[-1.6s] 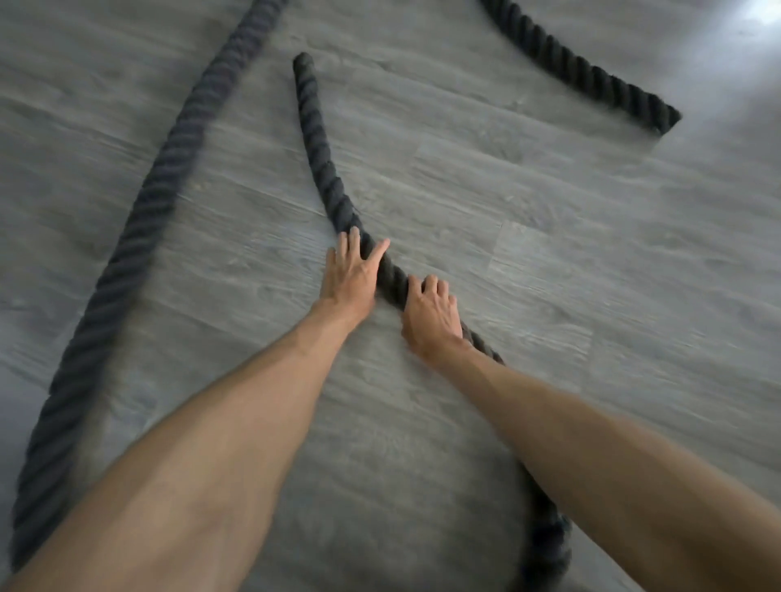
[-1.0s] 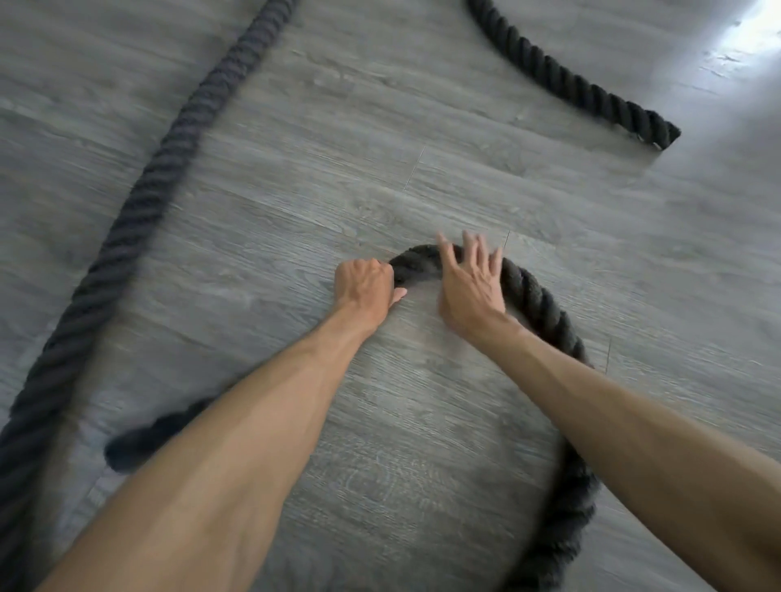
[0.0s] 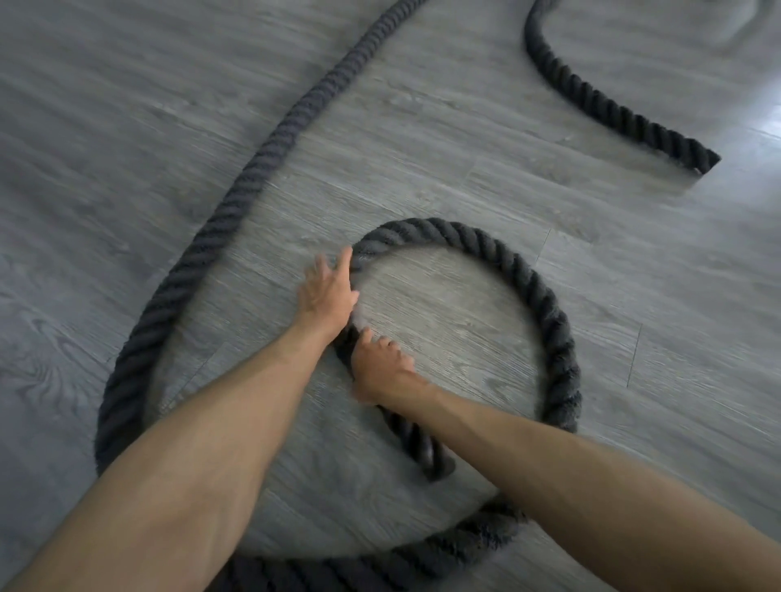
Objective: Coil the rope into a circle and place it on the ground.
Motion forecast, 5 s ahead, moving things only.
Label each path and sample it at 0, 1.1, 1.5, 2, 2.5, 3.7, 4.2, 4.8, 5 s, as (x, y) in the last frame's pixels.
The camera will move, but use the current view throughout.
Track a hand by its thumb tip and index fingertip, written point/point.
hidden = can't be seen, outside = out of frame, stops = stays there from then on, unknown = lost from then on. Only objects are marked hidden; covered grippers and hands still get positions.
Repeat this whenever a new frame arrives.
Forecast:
thick black battle rope: (519, 275) (435, 235) (425, 241) (421, 238) (406, 260) (365, 268) (387, 395) (386, 279) (377, 274)
left hand: (351, 293)/(345, 258) (370, 313)/(338, 299) (346, 285)/(309, 286) (382, 285)/(352, 291) (345, 273)/(317, 283) (336, 256)/(298, 276) (391, 341)/(373, 270) (358, 311)/(302, 279) (352, 315)/(292, 293)
right hand: (359, 386)/(371, 335) (508, 303)/(514, 273) (521, 323)/(525, 274) (488, 278)/(495, 245) (492, 313)/(485, 276) (359, 314)/(407, 299) (398, 332)/(397, 283) (404, 349)/(453, 287) (409, 341)/(458, 286)

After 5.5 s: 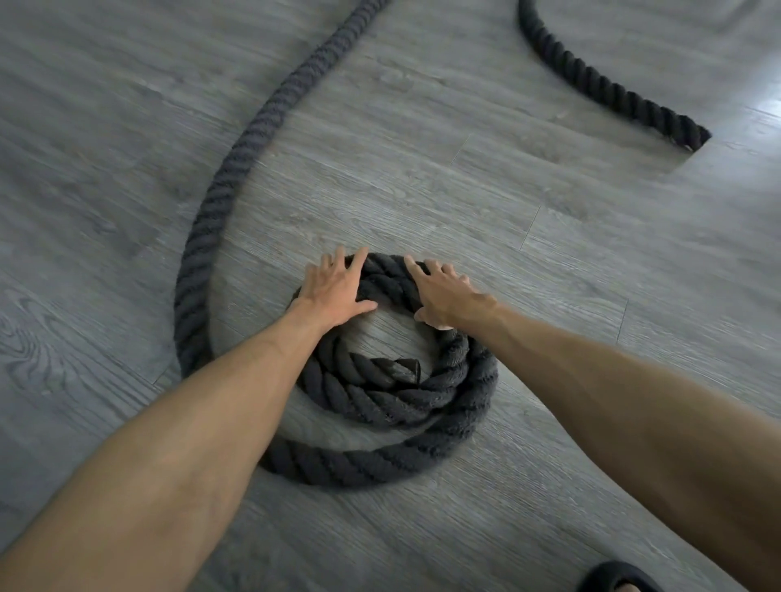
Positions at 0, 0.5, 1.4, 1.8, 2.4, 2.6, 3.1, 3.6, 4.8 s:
thick black battle rope: (384, 278) (377, 368) (357, 351) (340, 338) (370, 273) (369, 263) (382, 223) (371, 191) (342, 112)
left hand: (374, 304)/(358, 248) (336, 300)/(282, 271) (338, 269)/(307, 222) (320, 269)/(277, 237) (346, 195)/(334, 154) (346, 184)/(330, 143) (350, 172)/(322, 149) (409, 116)/(403, 80) (363, 63)/(343, 32)
right hand: (418, 317)/(416, 257) (426, 286)/(474, 259) (379, 302)/(443, 261) (367, 303)/(411, 243) (396, 224)/(391, 163) (399, 226)/(448, 184) (426, 181)/(443, 137) (428, 157)/(463, 121) (395, 77)/(421, 45)

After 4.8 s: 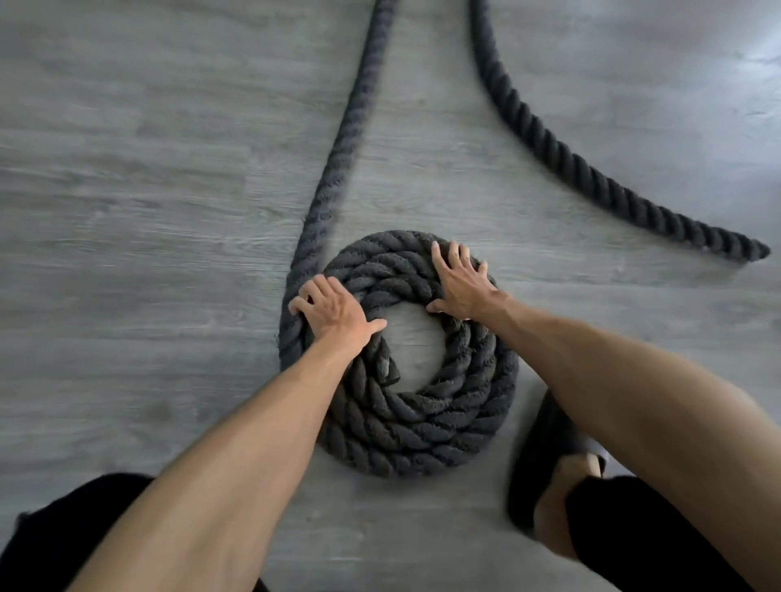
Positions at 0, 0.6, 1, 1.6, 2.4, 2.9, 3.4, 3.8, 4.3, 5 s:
thick black battle rope: (409, 421) (413, 321) (417, 283) (403, 203) (312, 116) (304, 68) (346, 40) (368, 15) outside outside
left hand: (386, 320)/(325, 275) (368, 224)/(314, 176) (363, 200)/(303, 164) (395, 129)/(376, 63) (314, 42)/(266, 8) outside outside outside outside outside
right hand: (426, 306)/(433, 240) (412, 235)/(429, 172) (428, 202)/(428, 146) (410, 136)/(397, 69) (360, 64)/(420, 70) (332, 21)/outside outside outside outside outside

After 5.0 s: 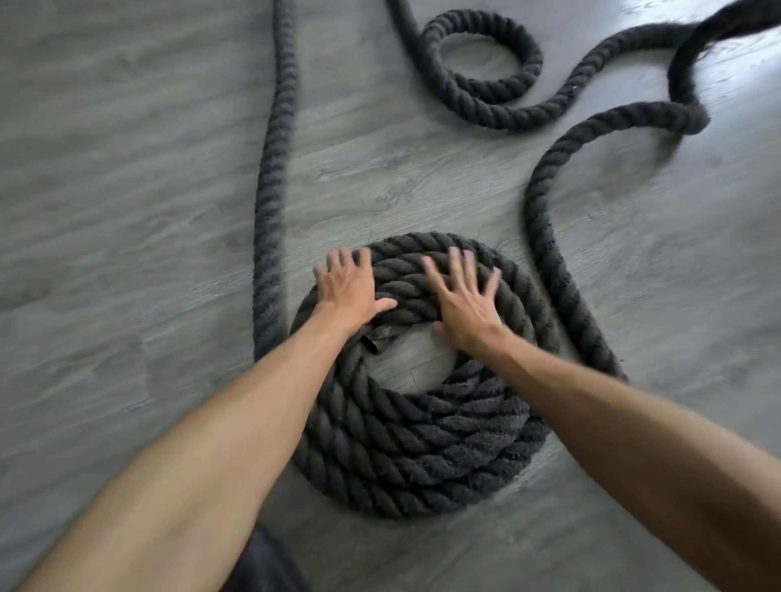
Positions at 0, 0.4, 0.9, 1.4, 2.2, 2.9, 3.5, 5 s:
thick black battle rope: (415, 421) (398, 407) (322, 330) (323, 263) (334, 214) (328, 149) (311, 147) (271, 50)
left hand: (403, 308)/(368, 254) (406, 303)/(379, 223) (301, 239)/(242, 188) (275, 188)/(206, 175) (288, 135)/(235, 113) (296, 87)/(240, 102) (304, 82)/(295, 28) (245, 9)/outside
right hand: (439, 334)/(450, 266) (442, 324)/(483, 270) (342, 241)/(341, 180) (310, 176)/(280, 133) (341, 141)/(353, 89) (328, 89)/(321, 38) (349, 106)/(380, 71) outside

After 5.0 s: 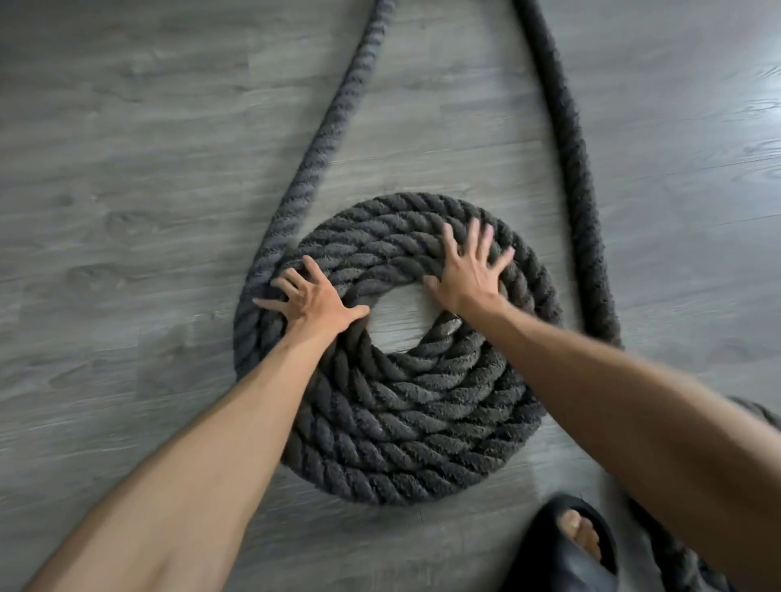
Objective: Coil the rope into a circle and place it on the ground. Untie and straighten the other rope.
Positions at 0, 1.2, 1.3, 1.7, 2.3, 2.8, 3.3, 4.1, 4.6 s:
thick black battle rope: (400, 388) (432, 283) (429, 274) (418, 271) (439, 231) (461, 189) (451, 166) (442, 133) (503, 58)
thick black battle rope: (583, 226) (583, 226) (583, 226) (583, 226) (583, 226) (583, 226) (583, 226) (583, 226) (657, 197)
left hand: (373, 310)/(311, 252) (415, 189)/(344, 182) (420, 177)/(342, 178) (435, 144)/(409, 84) (424, 110)/(394, 57) (435, 76)/(384, 47) (433, 64)/(402, 30) (427, 37)/(398, 10) (667, 103)/(644, 109)
right hand: (427, 287)/(458, 233) (444, 173)/(445, 119) (443, 168)/(441, 114) (452, 185)/(505, 149) (472, 138)/(491, 87) (484, 90)/(475, 39) (493, 91)/(532, 60) (500, 37)/(508, 11) (705, 177)/(700, 196)

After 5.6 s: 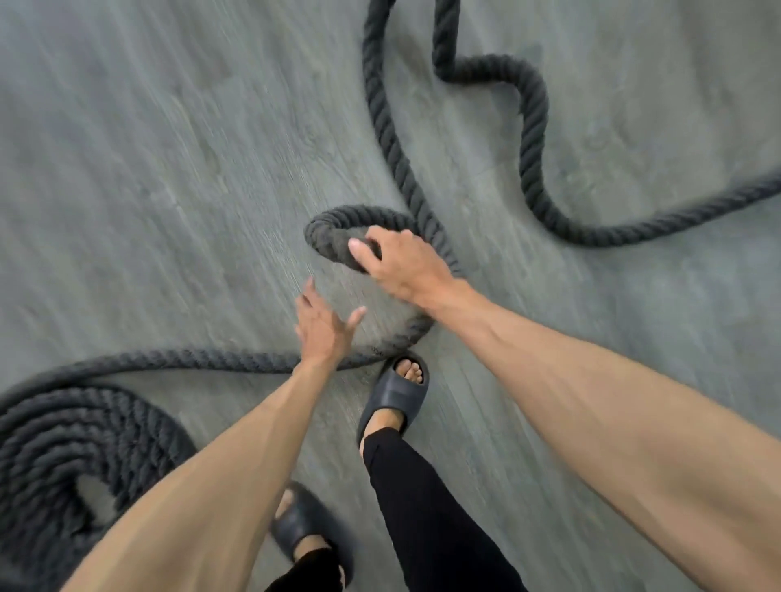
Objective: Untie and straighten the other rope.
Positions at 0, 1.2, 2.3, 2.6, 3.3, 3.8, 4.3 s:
thick black battle rope: (366, 226) outside outside outside outside (525, 65) outside
left hand: (369, 300)/(315, 275) outside/(278, 83) outside/(405, 1) outside (378, 65)/(351, 61) (489, 87)/(471, 48) outside
right hand: (356, 239)/(377, 258) (489, 53)/(465, 93) outside outside (513, 113)/(540, 80) (584, 56)/(601, 76) outside

